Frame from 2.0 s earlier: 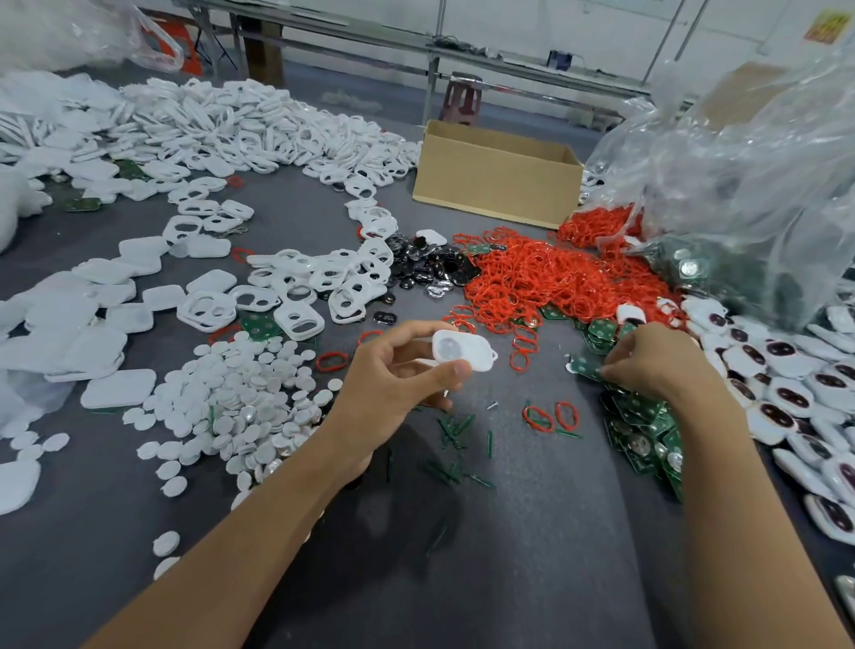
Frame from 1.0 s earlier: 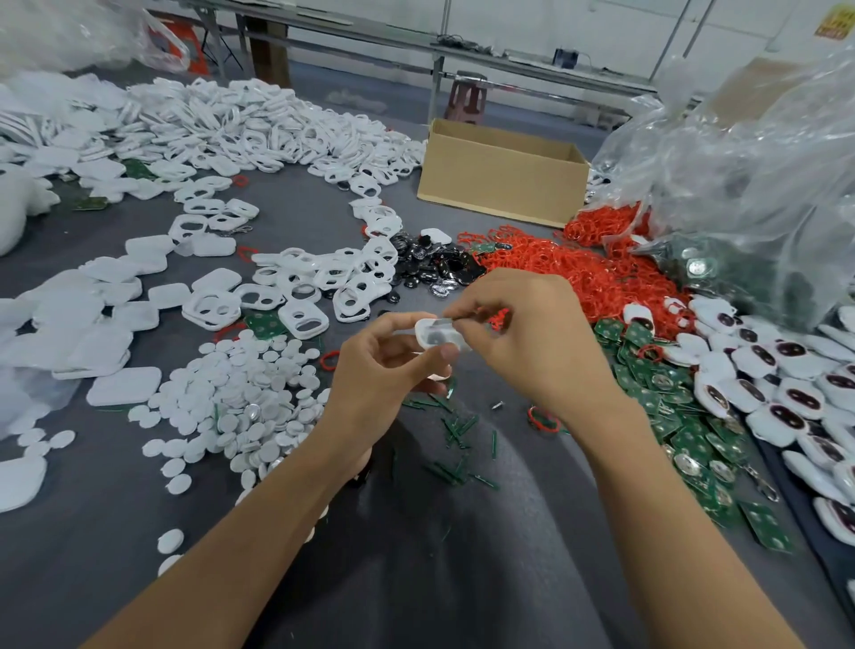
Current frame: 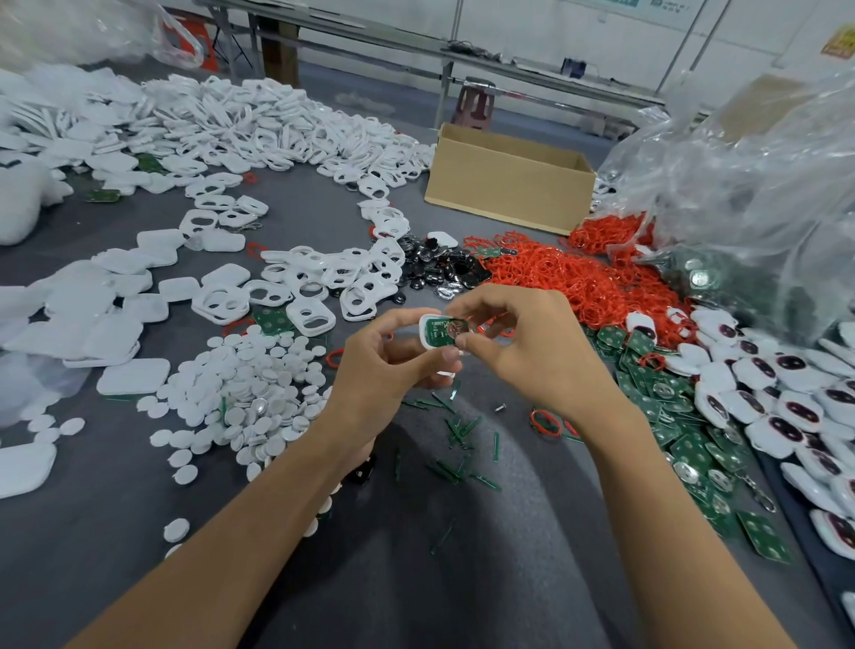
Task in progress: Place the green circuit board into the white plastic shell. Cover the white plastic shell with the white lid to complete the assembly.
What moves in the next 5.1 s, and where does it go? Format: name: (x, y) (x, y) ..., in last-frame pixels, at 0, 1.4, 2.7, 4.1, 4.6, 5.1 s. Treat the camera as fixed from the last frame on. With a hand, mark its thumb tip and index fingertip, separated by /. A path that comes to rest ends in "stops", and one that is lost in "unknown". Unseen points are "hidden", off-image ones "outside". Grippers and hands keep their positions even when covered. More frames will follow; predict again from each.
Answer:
white plastic shell: (442, 332) (438, 344) (448, 345) (393, 314) (397, 317) (399, 318)
green circuit board: (445, 332) (437, 345) (446, 345) (391, 314) (397, 317) (398, 318)
left hand: (457, 355)/(445, 319) (432, 339)/(446, 326) (460, 371)/(449, 327) (406, 329)/(388, 301) (411, 332)/(396, 305) (410, 333)/(395, 306)
right hand: (458, 337)/(445, 314) (447, 346)/(441, 331) (459, 350)/(452, 330) (450, 341)/(453, 330) (456, 340)/(457, 318) (468, 351)/(463, 320)

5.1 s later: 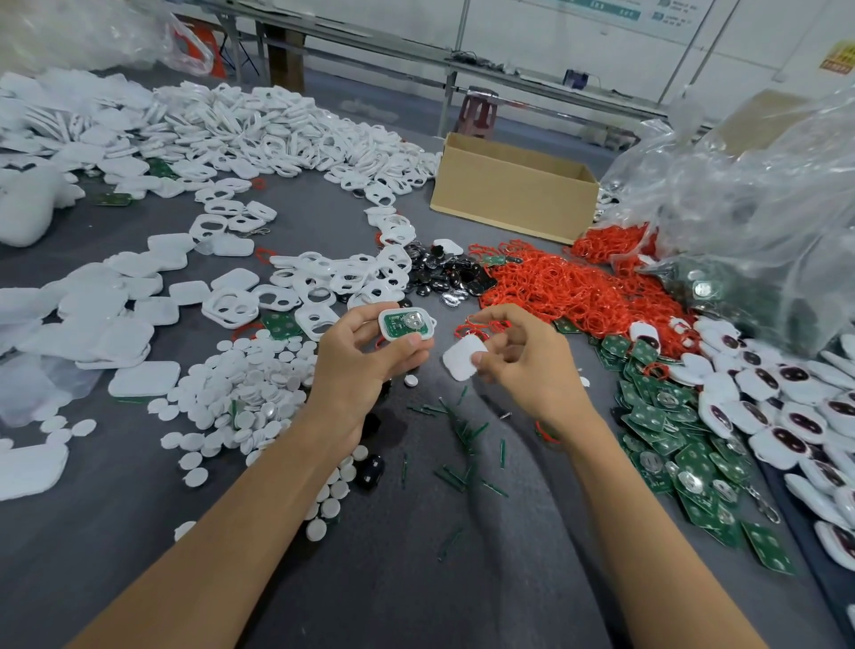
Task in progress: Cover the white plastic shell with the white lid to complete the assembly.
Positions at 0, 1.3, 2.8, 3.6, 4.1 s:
white plastic shell: (407, 324) (431, 340) (450, 360) (458, 363) (456, 364)
green circuit board: (406, 324) (431, 340) hidden hidden hidden
white plastic lid: (465, 357) (468, 321) (450, 354) (458, 359) (456, 360)
left hand: (419, 339)/(403, 312) (452, 360)/(429, 323) (454, 366)/(451, 339) (454, 361)/(454, 347) (453, 362)/(457, 361)
right hand: (475, 357)/(470, 327) (473, 318)/(475, 299) (448, 349)/(454, 337) (458, 341)/(437, 344) (454, 349)/(445, 348)

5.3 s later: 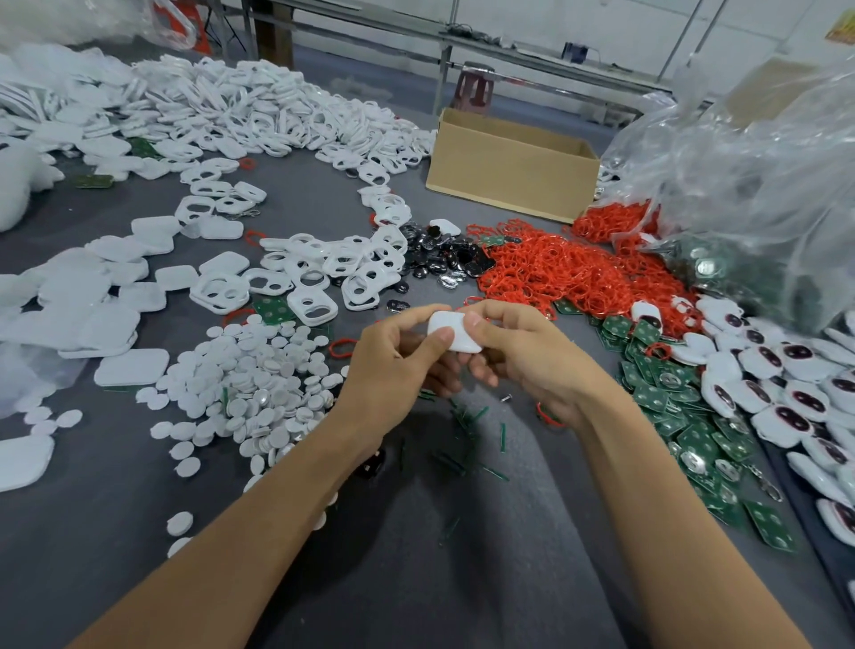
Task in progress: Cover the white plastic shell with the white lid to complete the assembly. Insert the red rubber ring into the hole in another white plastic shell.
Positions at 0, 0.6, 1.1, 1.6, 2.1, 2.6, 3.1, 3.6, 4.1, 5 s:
white plastic shell: (454, 335) (459, 325) (465, 333) (464, 327) (802, 398) hidden hidden hidden hidden hidden
white plastic shell: hidden hidden hidden hidden hidden hidden hidden hidden (413, 293) (438, 352)
left hand: (446, 333)/(455, 308) (444, 325)/(452, 309) (461, 362)/(460, 313) (456, 354)/(457, 299) (427, 331)/(409, 273) (419, 335)/(423, 303) (407, 313)/(420, 312) (373, 296)/(379, 266) (410, 281)/(423, 281) (474, 341)/(475, 329)
right hand: (461, 319)/(449, 330) (496, 326)/(455, 304) (476, 335)/(462, 312) (470, 332)/(457, 317) (821, 390)/(786, 373) (750, 397)/(733, 371) (516, 350)/(504, 351) (529, 343)/(513, 335) (472, 356)/(474, 319) (485, 346)/(482, 332)

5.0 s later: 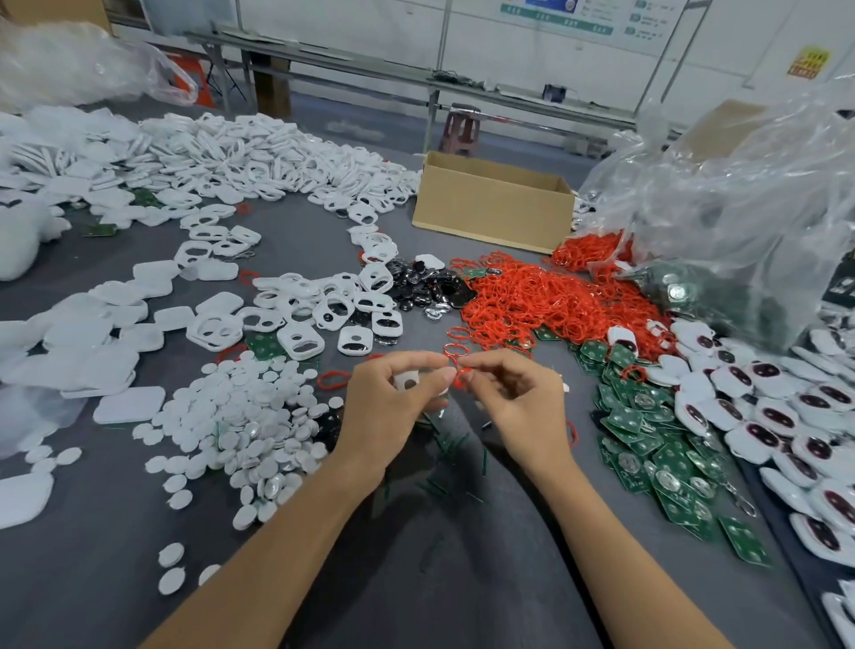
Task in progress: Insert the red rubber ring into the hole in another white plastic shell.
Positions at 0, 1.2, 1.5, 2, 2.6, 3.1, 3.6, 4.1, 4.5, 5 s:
white plastic shell: (419, 381) (421, 386) (423, 386) (430, 388) (427, 384) (438, 386) (457, 382) (451, 389) stops
left hand: (453, 370)/(453, 359) (440, 354)/(446, 370) (444, 370)/(450, 363) (453, 375)/(455, 366) (454, 371)/(452, 374) (425, 349)/(445, 349) (460, 394)/(463, 378) (460, 399)/(470, 376) (455, 398)/(466, 375) (458, 383)/(472, 375)

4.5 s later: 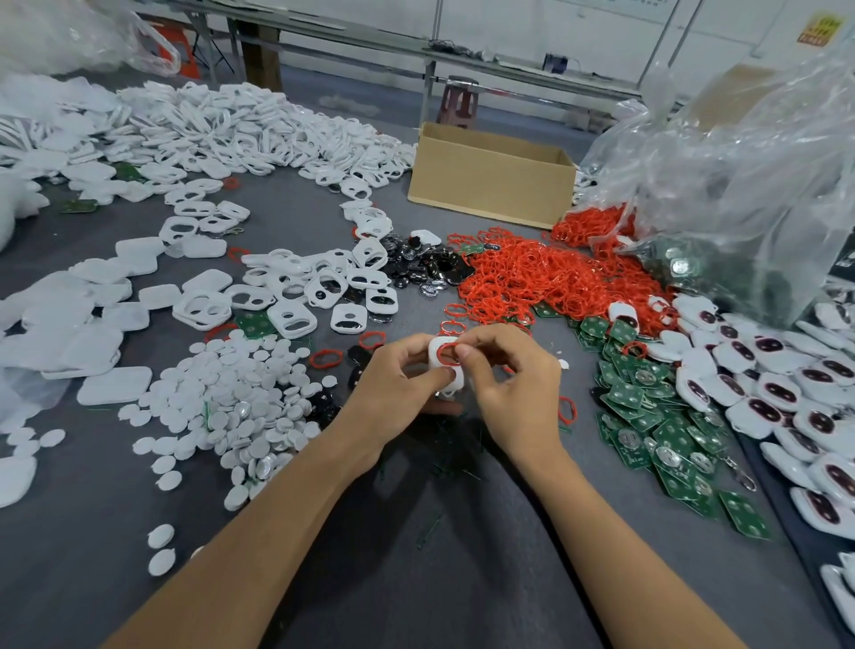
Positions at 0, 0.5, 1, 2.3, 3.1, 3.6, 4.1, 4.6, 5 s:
left hand: (452, 375)/(462, 351) (454, 360)/(469, 351) (453, 354)/(470, 346) (441, 344)/(462, 352) (456, 348)/(469, 346) (448, 348)/(466, 343) (453, 361)/(465, 349) (445, 356)/(459, 350) (443, 354)/(455, 350)

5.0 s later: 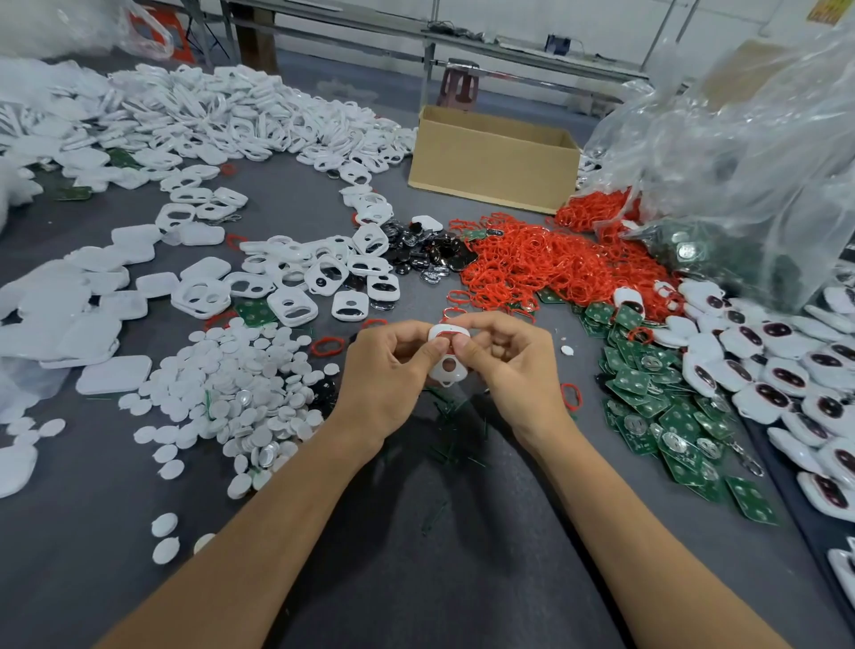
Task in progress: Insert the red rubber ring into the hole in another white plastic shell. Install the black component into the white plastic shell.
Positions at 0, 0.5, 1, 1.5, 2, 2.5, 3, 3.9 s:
white plastic shell: (448, 355) (450, 358) (477, 368) (469, 370) (456, 373) (429, 323) (435, 336) (434, 334)
red rubber ring: (449, 343) (452, 347) (464, 356) (475, 364) (452, 338) (428, 310) (435, 323) (435, 321)
black oval component: hidden hidden hidden hidden hidden (467, 303) (438, 324) (437, 323)
left hand: (446, 340)/(459, 336) (446, 345)/(462, 343) (366, 374)/(390, 356) (458, 356)/(462, 352) (440, 352)/(451, 366) (422, 313)/(430, 305) (430, 326)/(430, 306) (428, 319)/(434, 310)
right hand: (455, 339)/(449, 324) (472, 302)/(460, 301) (322, 381)/(327, 355) (336, 362)/(331, 361) (355, 304)/(377, 313) (477, 305)/(473, 295) (448, 319)/(441, 314) (442, 319)/(437, 303)

